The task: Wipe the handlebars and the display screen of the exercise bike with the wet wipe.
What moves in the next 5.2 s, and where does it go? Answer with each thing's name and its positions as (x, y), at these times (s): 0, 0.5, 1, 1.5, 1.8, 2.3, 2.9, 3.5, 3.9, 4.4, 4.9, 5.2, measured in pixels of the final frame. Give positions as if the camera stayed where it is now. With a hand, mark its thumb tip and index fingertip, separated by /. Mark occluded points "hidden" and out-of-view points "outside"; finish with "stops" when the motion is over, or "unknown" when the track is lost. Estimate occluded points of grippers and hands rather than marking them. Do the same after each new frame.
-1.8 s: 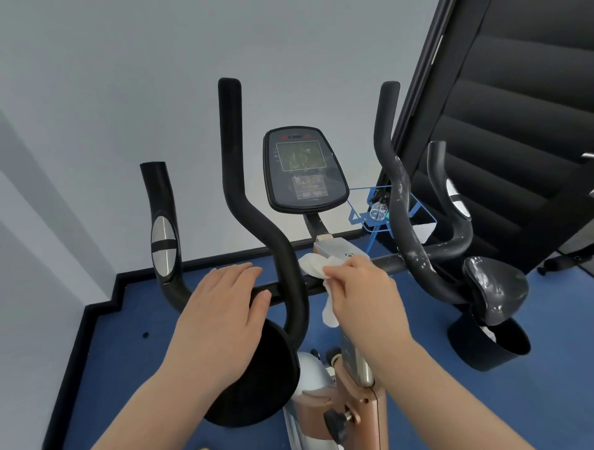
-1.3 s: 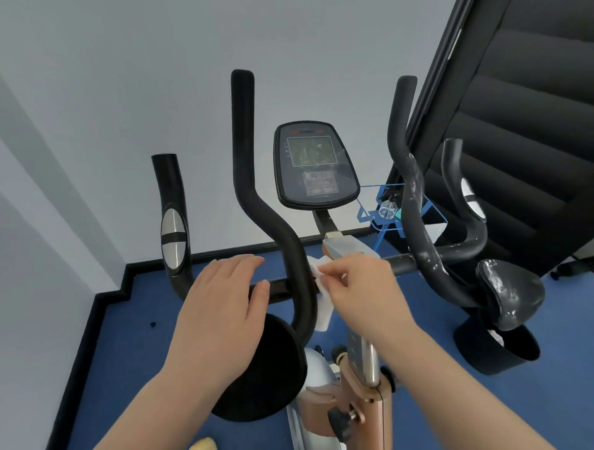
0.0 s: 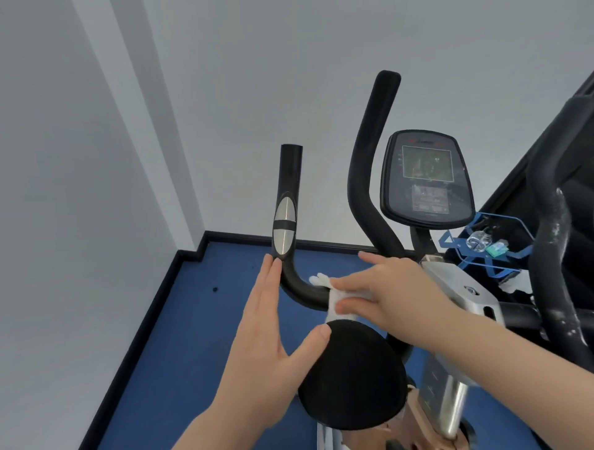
white wet wipe: (336, 301) (292, 298) (266, 256) (270, 260) (272, 237) (271, 185) (279, 167) (280, 155) (289, 185) (304, 167) (303, 210) (286, 251)
left hand: (330, 331)/(281, 251) (269, 274)/(264, 230) (263, 254)/(273, 217) (256, 242)/(272, 212) (254, 215)/(272, 188) (244, 197)/(261, 169) (265, 166)/(277, 137) (265, 169)/(278, 134) (253, 176)/(274, 153) (248, 171)/(268, 143) (263, 202)/(289, 178) (267, 220)/(286, 189)
right hand: (329, 298)/(315, 274) (290, 275)/(300, 273) (268, 238)/(287, 266) (273, 243)/(287, 263) (270, 216)/(285, 234) (280, 175)/(283, 205) (288, 156)/(298, 152) (285, 140)/(285, 132) (279, 188)/(277, 217) (278, 194)/(310, 178) (274, 258)/(309, 229) (274, 318)/(276, 290)

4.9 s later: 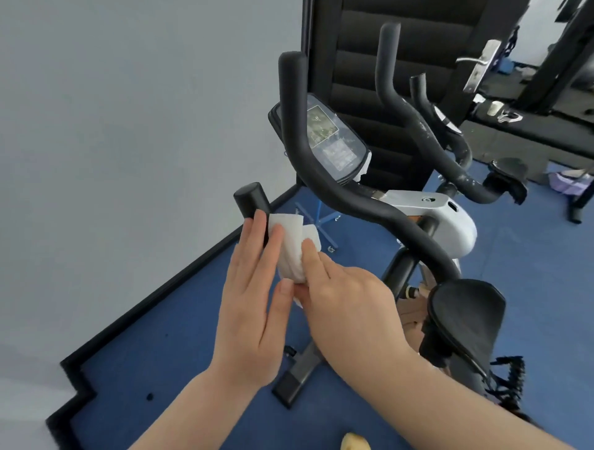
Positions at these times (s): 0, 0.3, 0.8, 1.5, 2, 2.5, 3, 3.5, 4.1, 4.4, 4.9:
white wet wipe: (292, 243) (323, 293) (390, 258) (395, 280) (370, 324) (375, 316) (399, 277) (434, 404) outside outside hidden
left hand: (283, 272)/(276, 226) (307, 285)/(287, 239) (366, 310)/(327, 272) (366, 316)/(333, 278) (354, 317)/(330, 279) (371, 315)/(344, 277) (405, 323)/(370, 275) (404, 448)/(373, 381) outside outside unknown
right hand: (311, 309)/(321, 255) (371, 353)/(366, 332) (404, 265)/(415, 258) (407, 285)/(409, 279) (353, 318)/(364, 306) (369, 314)/(371, 303) (401, 279)/(378, 268) (442, 391)/(424, 384) outside outside unknown

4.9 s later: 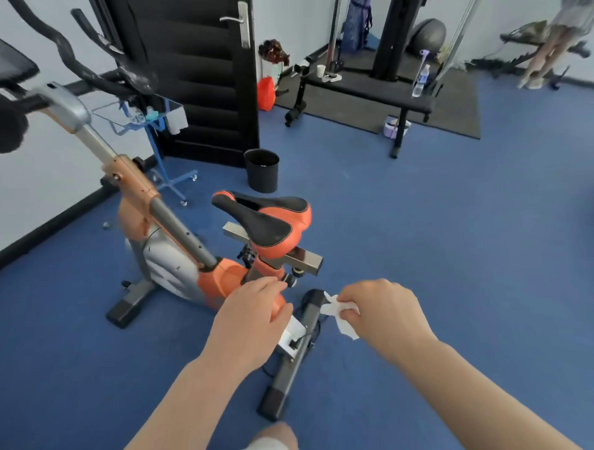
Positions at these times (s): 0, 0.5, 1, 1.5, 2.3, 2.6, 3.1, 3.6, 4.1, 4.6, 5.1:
white wet wipe: (340, 314) (411, 233) (418, 160) (377, 116) (276, 81) (243, 73) (185, 71) (118, 71) (130, 73) (124, 75) (139, 68)
left hand: (291, 296)/(293, 273) (361, 229)/(354, 217) (384, 159)/(375, 153) (358, 127)/(345, 125) (262, 85)/(251, 87) (238, 84)/(227, 88) (178, 87)/(170, 88) (139, 78)/(116, 66) (134, 79)/(117, 68) stops
right hand: (348, 298)/(341, 301) (417, 220)/(425, 232) (425, 152)/(424, 157) (379, 108)/(377, 113) (275, 75)/(276, 80) (239, 68)/(241, 74) (180, 65)/(180, 70) (127, 71)/(122, 69) (140, 75)/(142, 76) (121, 68)/(122, 75) (144, 62)/(146, 76)

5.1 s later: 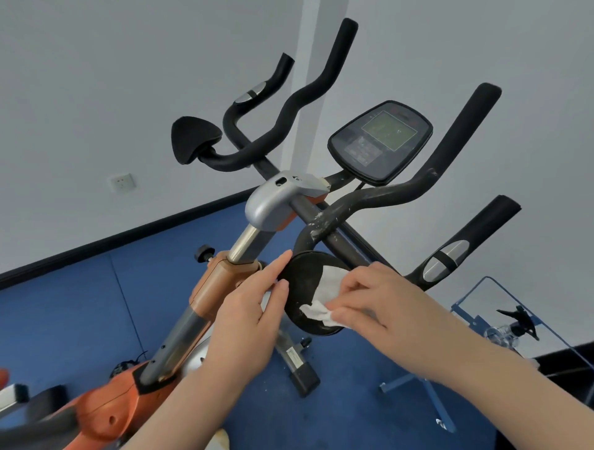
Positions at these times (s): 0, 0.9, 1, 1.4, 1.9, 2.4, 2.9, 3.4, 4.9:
white wet wipe: (324, 297) (321, 294) (304, 262) (290, 319) (291, 318) (317, 262) (325, 264) (334, 303) (334, 269)
left hand: (285, 280)/(295, 248) (276, 287)/(286, 262) (273, 292)/(286, 269) (268, 282)/(286, 265) (269, 276)/(290, 266) (275, 283)/(291, 263) (276, 279)/(294, 260) (291, 273)/(296, 245) (284, 269)/(297, 251)
right hand: (330, 310)/(323, 315) (321, 298)/(317, 298) (308, 274)/(309, 271) (298, 322)/(296, 322) (300, 317)/(300, 318) (322, 260)/(327, 262) (334, 263)/(334, 259) (340, 305)/(340, 312) (348, 271)/(347, 269)

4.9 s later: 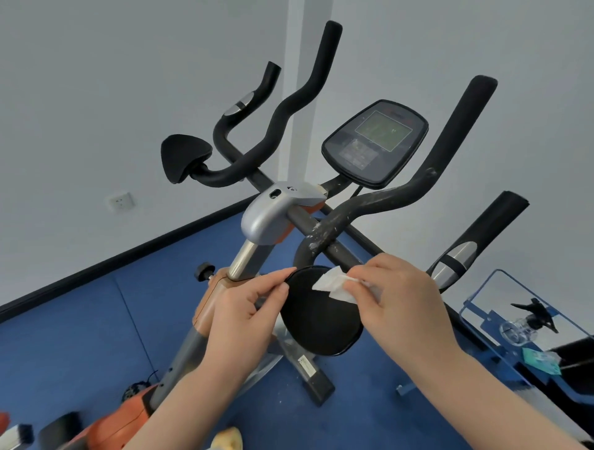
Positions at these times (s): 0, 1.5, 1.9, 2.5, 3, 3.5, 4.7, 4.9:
white wet wipe: (336, 283) (343, 205) (290, 254) (319, 216) (339, 205) (411, 190) (437, 158) (433, 146)
left hand: (284, 288)/(296, 268) (301, 264)/(288, 243) (299, 261)/(288, 247) (299, 261)/(304, 241) (316, 227)/(323, 205) (353, 216)/(361, 187) (375, 207)/(385, 180) (375, 209)/(385, 182)
right hand: (351, 284)/(350, 282) (349, 211)/(344, 206) (287, 246)/(285, 254) (324, 202)/(325, 216) (348, 207)/(345, 209) (425, 169)/(418, 169) (448, 147)/(439, 141) (432, 156)/(421, 158)

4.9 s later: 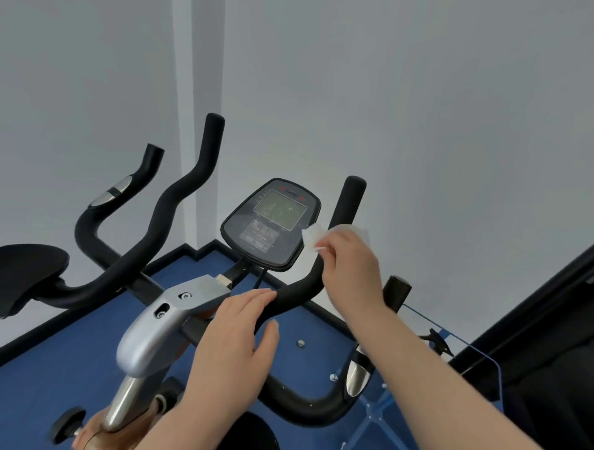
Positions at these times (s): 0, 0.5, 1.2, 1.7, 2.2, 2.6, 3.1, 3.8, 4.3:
white wet wipe: (325, 236) (333, 209) (311, 265) (237, 309) (194, 307) (189, 340) (195, 347) (183, 343) (181, 340)
left hand: (278, 319)/(285, 287) (276, 316)/(282, 285) (233, 339)/(242, 313) (209, 381)/(216, 351) (201, 405)/(204, 374) (200, 402)/(203, 377) (193, 408)/(200, 379) (192, 405)/(201, 381) (189, 410)/(198, 381)
right hand: (326, 246)/(317, 247) (341, 218)/(333, 212) (316, 273)/(306, 248) (252, 309)/(242, 297) (205, 303)/(192, 312) (189, 338)/(187, 331) (199, 345)/(199, 345) (178, 332)/(180, 334) (179, 336)/(184, 329)

